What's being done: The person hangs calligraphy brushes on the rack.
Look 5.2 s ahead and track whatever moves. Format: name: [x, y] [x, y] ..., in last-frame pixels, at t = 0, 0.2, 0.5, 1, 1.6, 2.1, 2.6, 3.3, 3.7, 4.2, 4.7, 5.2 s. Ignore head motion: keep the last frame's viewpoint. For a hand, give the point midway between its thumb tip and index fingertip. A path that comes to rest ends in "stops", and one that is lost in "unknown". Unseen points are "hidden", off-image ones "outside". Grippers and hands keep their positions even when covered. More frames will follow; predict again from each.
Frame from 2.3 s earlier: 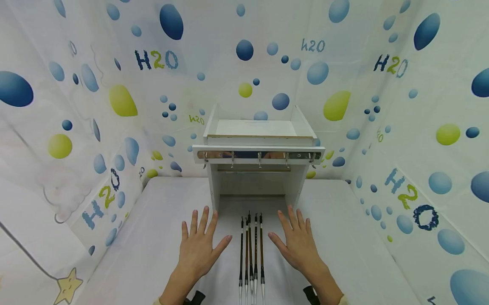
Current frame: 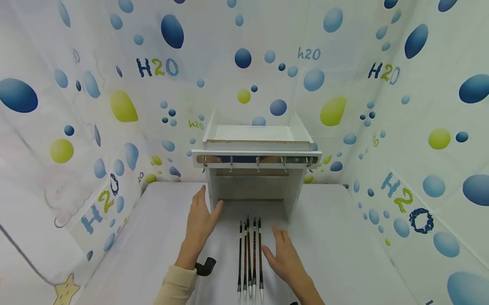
brown calligraphy brush: [261, 261] [261, 261] [261, 261] [261, 261] [261, 261] [260, 261] [263, 256] [270, 243] [279, 233] [295, 225] [302, 222] [301, 220]
left hand: [207, 194] [207, 190] [207, 185] [205, 179] stops
right hand: [261, 235] [261, 239] [260, 244] [259, 254] [255, 260] [254, 262] [258, 257] [265, 248] [272, 241] [287, 236] [294, 231] [294, 228]

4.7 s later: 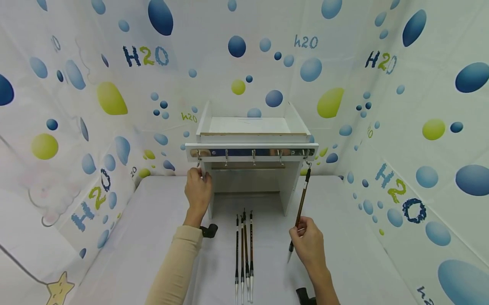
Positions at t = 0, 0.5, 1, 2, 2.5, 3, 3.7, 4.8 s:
brown calligraphy brush: [299, 216] [298, 213] [297, 211] [298, 200] stops
right hand: [290, 225] [290, 221] [289, 220] [290, 209] [291, 208] [290, 206] [266, 222] [249, 248]

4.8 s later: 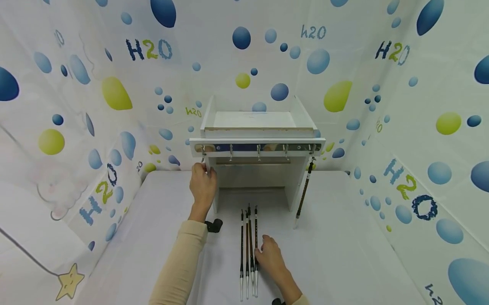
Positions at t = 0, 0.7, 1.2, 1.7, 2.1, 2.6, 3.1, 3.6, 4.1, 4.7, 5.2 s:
reddish-brown calligraphy brush: [256, 246] [256, 246] [256, 246] [260, 241] [264, 235] [266, 225] [272, 219] [280, 213] [282, 211] [281, 208] [281, 204]
right hand: [253, 243] [249, 248] [250, 249] [255, 242] [257, 235] [260, 227] [266, 222] [273, 219] [275, 217] [275, 214] [274, 213]

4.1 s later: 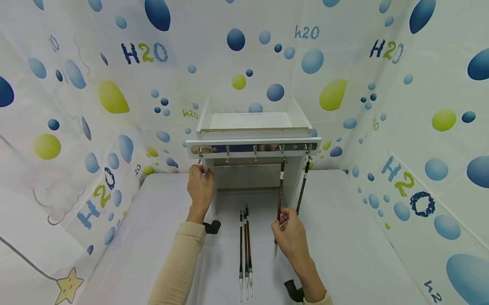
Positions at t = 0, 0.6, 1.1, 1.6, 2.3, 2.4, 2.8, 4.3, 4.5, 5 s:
reddish-brown calligraphy brush: [279, 211] [279, 208] [278, 204] [279, 197] [279, 193] [279, 193] [278, 191] [275, 185] stops
right hand: [273, 217] [272, 214] [272, 213] [273, 208] [272, 202] [272, 202] [273, 202] [305, 143] [302, 143] [300, 143]

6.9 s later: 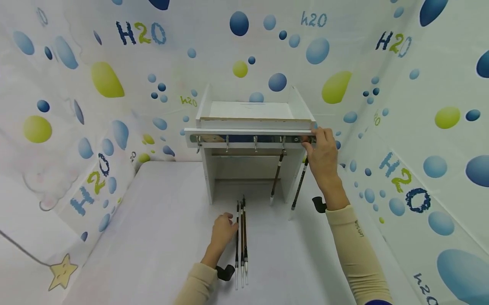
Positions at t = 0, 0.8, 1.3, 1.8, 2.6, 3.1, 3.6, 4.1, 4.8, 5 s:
black calligraphy brush: [237, 241] [238, 241] [238, 241] [237, 241] [238, 229] [242, 216] [244, 207] [243, 203] stops
left hand: [229, 220] [232, 228] [233, 230] [231, 227] [235, 215] [238, 207] [240, 199] [241, 192] stops

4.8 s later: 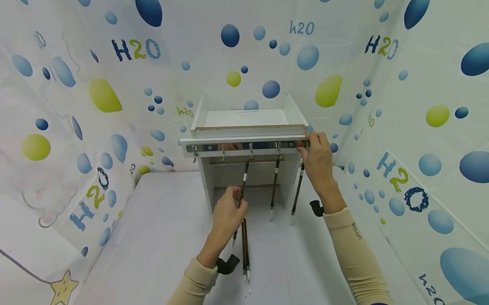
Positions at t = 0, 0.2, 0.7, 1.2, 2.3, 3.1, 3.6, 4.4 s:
black calligraphy brush: [239, 207] [240, 206] [241, 204] [246, 201] [248, 188] stops
left hand: [237, 196] [237, 195] [238, 192] [241, 195] [244, 187] [237, 190] [237, 215] [239, 232]

